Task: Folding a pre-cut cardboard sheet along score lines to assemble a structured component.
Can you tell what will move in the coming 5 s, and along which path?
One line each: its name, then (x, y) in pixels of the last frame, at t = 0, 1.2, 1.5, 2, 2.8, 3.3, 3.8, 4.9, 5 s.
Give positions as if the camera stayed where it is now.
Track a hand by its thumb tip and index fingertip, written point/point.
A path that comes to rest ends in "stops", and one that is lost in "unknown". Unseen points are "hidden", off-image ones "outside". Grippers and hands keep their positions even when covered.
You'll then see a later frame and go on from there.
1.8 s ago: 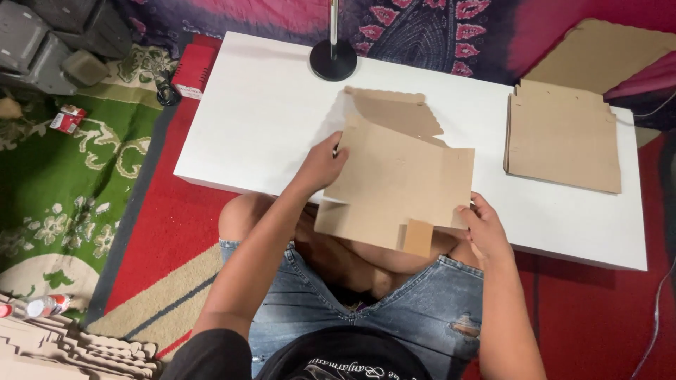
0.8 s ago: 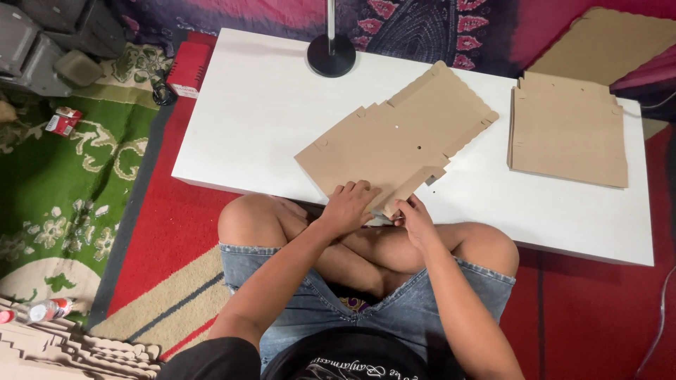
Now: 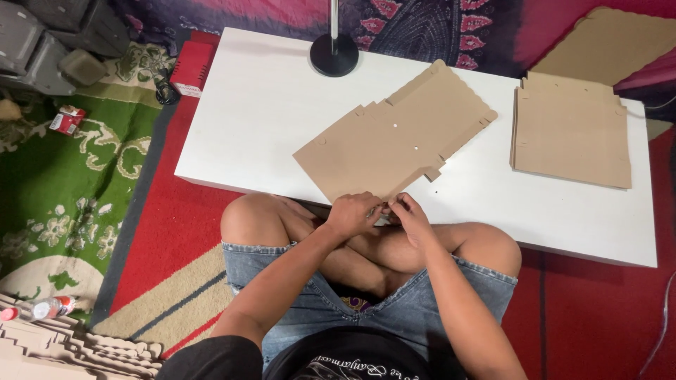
pre-cut brown cardboard sheet: (395, 139) (392, 139) (392, 140) (392, 140) (393, 137) (394, 136) (366, 127) (369, 115) (369, 115)
left hand: (380, 210)/(376, 207) (357, 186)/(362, 192) (358, 188)/(365, 194) (361, 192)/(364, 196) (367, 190)/(375, 193) (366, 193)/(371, 176) (367, 186)/(371, 168) (353, 174)/(353, 152) (353, 175)/(353, 152)
right hand: (387, 200)/(387, 201) (374, 223)/(373, 201) (377, 222)/(372, 194) (379, 226)/(367, 204) (393, 189)/(392, 185) (396, 178)/(399, 182) (385, 167)/(385, 170) (354, 200)/(360, 173) (354, 200)/(359, 174)

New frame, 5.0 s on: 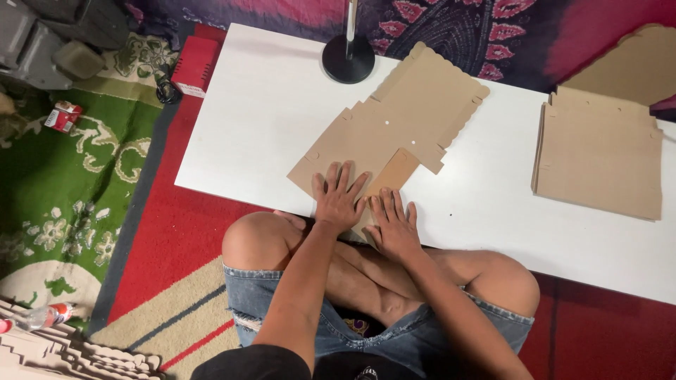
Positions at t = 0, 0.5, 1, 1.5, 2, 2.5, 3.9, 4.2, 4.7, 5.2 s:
right hand: (366, 226)/(373, 198) (397, 178)/(408, 157) (367, 217)/(376, 192) (399, 176)/(409, 155) (375, 213)/(382, 190) (397, 176)/(407, 156) (388, 192)/(399, 172) (374, 214)/(385, 188) (380, 205)/(389, 181) (400, 188)/(409, 167)

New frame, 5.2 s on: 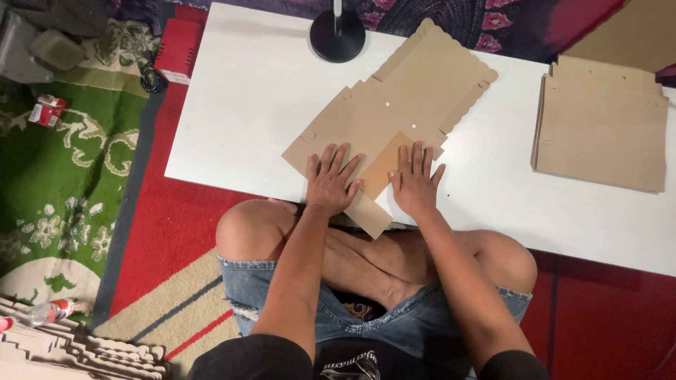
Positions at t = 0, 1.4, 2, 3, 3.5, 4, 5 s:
right hand: (394, 171)/(403, 149) (372, 197)/(382, 171) (389, 173)/(400, 151) (377, 195)/(384, 170) (390, 174)/(402, 152) (361, 209)/(369, 182) (372, 195)/(379, 171)

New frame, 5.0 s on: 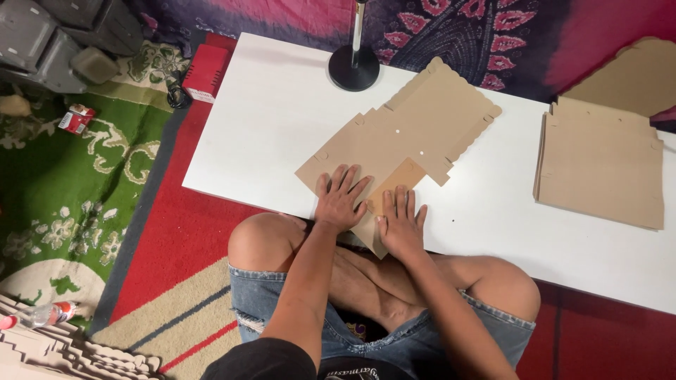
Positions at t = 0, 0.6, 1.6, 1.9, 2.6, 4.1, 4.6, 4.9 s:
right hand: (380, 216)/(387, 193) (406, 187)/(414, 169) (391, 204)/(398, 182) (403, 187)/(413, 168) (378, 220)/(385, 197) (399, 191)/(408, 171) (391, 205)/(399, 184) (373, 220)/(383, 196)

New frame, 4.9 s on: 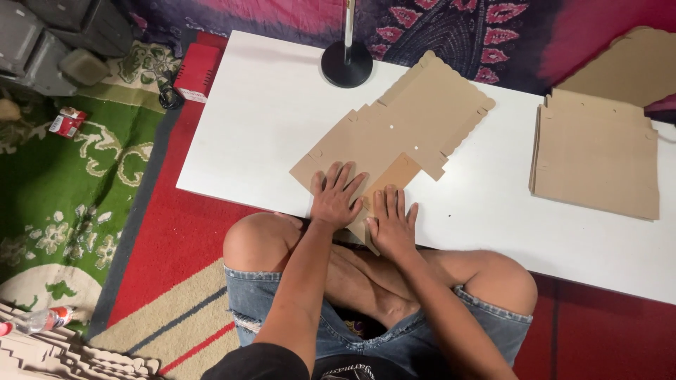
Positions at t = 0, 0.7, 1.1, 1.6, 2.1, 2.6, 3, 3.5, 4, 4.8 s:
right hand: (368, 217)/(377, 192) (394, 188)/(405, 169) (377, 210)/(384, 186) (402, 183)/(413, 165) (386, 199)/(391, 177) (378, 209)/(387, 185) (389, 199)/(398, 176) (389, 199)/(400, 177) (393, 196)/(397, 173) (370, 217)/(380, 192)

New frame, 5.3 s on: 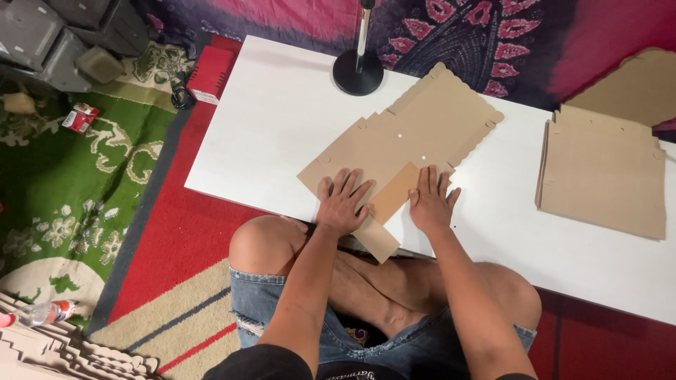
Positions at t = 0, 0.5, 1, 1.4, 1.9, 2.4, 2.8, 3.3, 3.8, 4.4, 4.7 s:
right hand: (415, 188)/(425, 170) (383, 221)/(390, 199) (411, 193)/(420, 174) (396, 209)/(407, 188) (400, 204)/(410, 183) (395, 207)/(406, 186) (385, 218)/(393, 196) (406, 194)/(416, 176) (381, 223)/(390, 199) (409, 191)/(419, 173) (393, 212)/(403, 191)

